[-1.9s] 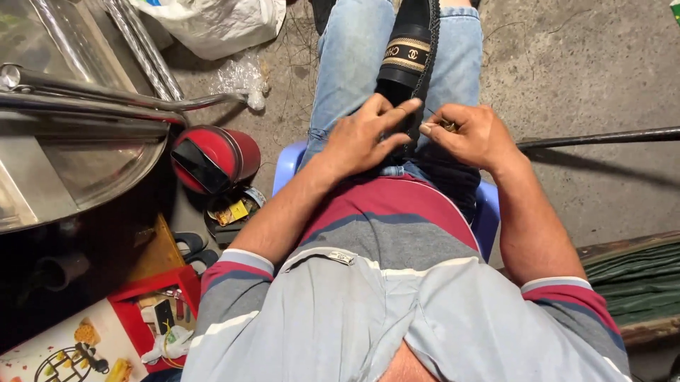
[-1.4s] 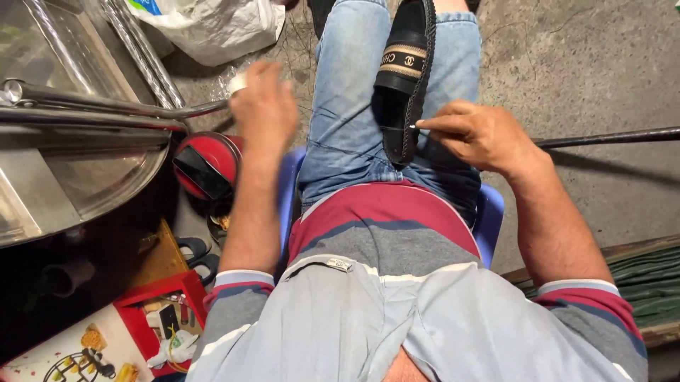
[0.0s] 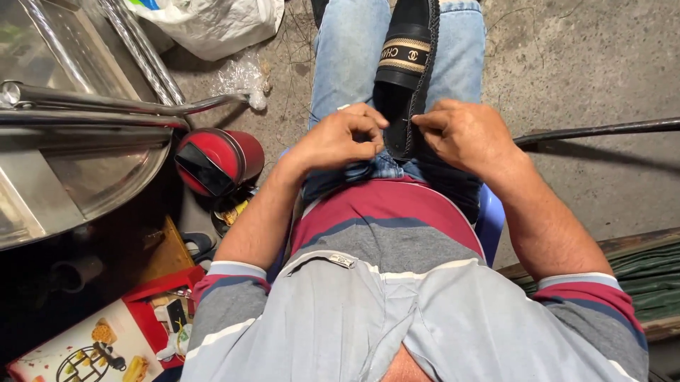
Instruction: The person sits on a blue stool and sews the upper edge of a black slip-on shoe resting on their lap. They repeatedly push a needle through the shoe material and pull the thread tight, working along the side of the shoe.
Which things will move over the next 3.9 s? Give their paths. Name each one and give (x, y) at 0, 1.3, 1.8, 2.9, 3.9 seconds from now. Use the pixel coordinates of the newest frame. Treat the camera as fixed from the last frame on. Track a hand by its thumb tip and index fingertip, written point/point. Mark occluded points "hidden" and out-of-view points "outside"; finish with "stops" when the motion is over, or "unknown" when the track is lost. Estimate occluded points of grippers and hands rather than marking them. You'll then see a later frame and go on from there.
sewing awl with yellowish handle: (436, 127) (431, 127) (431, 127) (454, 114) (447, 115)
thin dark sewing thread: (397, 123) (394, 118) hidden hidden (415, 121)
left hand: (382, 148)/(382, 144) (390, 125)/(382, 112) (389, 124)/(392, 105) (412, 132)/(419, 112) (408, 125)/(409, 116)
right hand: (424, 132)/(413, 123) (420, 131)/(414, 123) (419, 128)/(412, 122) (429, 116)/(430, 112) (420, 118)/(422, 113)

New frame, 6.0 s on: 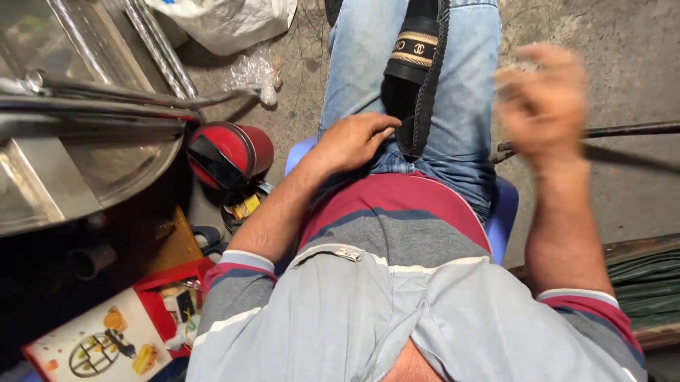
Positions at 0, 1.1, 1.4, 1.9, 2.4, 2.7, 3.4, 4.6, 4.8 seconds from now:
sewing awl with yellowish handle: (517, 87) (456, 125) (468, 106) (451, 120) (448, 120) (444, 119) (441, 119) (429, 121) (525, 83)
left hand: (390, 132)/(400, 125) (399, 129)/(416, 99) (331, 91)/(334, 91) (409, 127)/(410, 111) (421, 125)/(422, 120) (397, 133)/(392, 131) (408, 124)/(421, 104) (399, 117)/(390, 106) (394, 106)/(397, 105)
right hand: (524, 93)/(511, 71) (436, 130)/(438, 126) (457, 112)/(438, 98) (444, 125)/(429, 111) (441, 118)/(433, 117) (436, 128)/(429, 120) (433, 130)/(422, 118) (416, 121)/(411, 110) (535, 42)/(530, 54)

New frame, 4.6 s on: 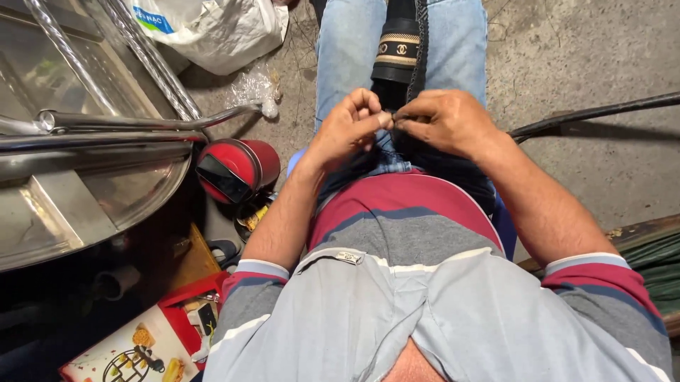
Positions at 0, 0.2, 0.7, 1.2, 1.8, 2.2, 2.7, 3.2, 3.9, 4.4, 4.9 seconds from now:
black slip-on shoe with gold-trimmed strap: (402, 66) (402, 69) (402, 67) (406, 69) (397, 77) (397, 77) (394, 80) (401, 76) (397, 68) stops
sewing awl with yellowish handle: (420, 119) (514, 71) (445, 108) (449, 110) (454, 96) (453, 95) (444, 106) (459, 106) (447, 110) stops
thin dark sewing thread: (392, 121) (398, 113) (406, 115) hidden hidden hidden hidden hidden hidden (416, 115) (415, 113)
left hand: (388, 118)/(379, 108) (383, 108)/(386, 107) (383, 133)/(394, 131) (399, 120)/(409, 101) (334, 97)/(340, 96) (311, 80)/(307, 70) (407, 118)/(402, 100) (407, 120)/(405, 114) (407, 121)/(407, 113) (414, 117)/(416, 111) (414, 119)/(416, 114)
right hand: (407, 120)/(401, 110) (519, 29)/(515, 41) (427, 107)/(427, 99) (429, 111)/(434, 106) (436, 102)/(427, 92) (438, 113)/(424, 92) (439, 119)/(418, 106) (450, 117)/(436, 105) (439, 114)/(427, 106) (440, 112)/(424, 108) (434, 118)/(425, 106)

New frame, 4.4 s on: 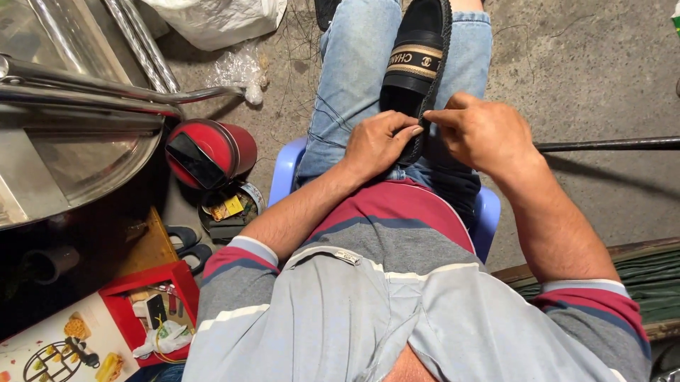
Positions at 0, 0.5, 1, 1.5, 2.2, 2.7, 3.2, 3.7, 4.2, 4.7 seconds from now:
sewing awl with yellowish handle: (447, 123) (442, 124) (436, 124) (443, 134) (459, 121) (440, 127) (623, 80) (446, 116) (455, 118) (460, 119)
thin dark sewing thread: (419, 126) (419, 124) (419, 121) (423, 122) (429, 123) (395, 124) (401, 119) hidden hidden hidden
left hand: (417, 128)/(419, 122) (416, 129)/(419, 124) (410, 126)/(415, 117) (400, 131)/(434, 105) (406, 131)/(422, 100) (391, 140)/(400, 101) (391, 127)/(394, 122) (376, 131)/(388, 130) (394, 128)/(402, 112) (403, 127)/(411, 120)
right hand: (443, 127)/(427, 120) (433, 131)/(426, 119) (425, 132)/(420, 121) (441, 144)/(427, 128) (438, 123)/(440, 131) (417, 127)/(409, 118) (650, 49)/(639, 51) (431, 117)/(434, 107) (430, 122)/(427, 113) (435, 122)/(430, 112)

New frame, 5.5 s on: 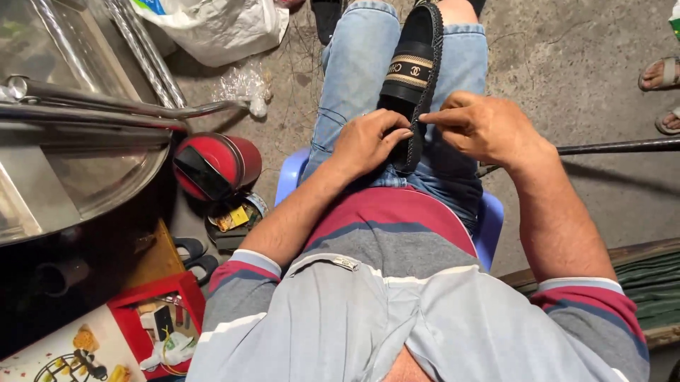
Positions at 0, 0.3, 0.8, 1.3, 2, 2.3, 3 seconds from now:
sewing awl with yellowish handle: (449, 126) (442, 125) (441, 129) (443, 131) (470, 127) (471, 117) (450, 128)
thin dark sewing thread: hidden hidden (415, 128) (409, 127) (437, 121) (435, 119) (420, 123)
left hand: (410, 133)/(409, 123) (416, 131)/(420, 126) (407, 137)/(411, 132) (403, 126)/(410, 115) (404, 125)/(430, 101) (415, 129)/(426, 107) (413, 120)/(418, 108)
right hand: (442, 132)/(427, 120) (440, 135)/(428, 127) (433, 135)/(423, 124) (434, 135)/(423, 123) (443, 137)/(446, 119) (444, 122)/(447, 114) (429, 130)/(430, 125)

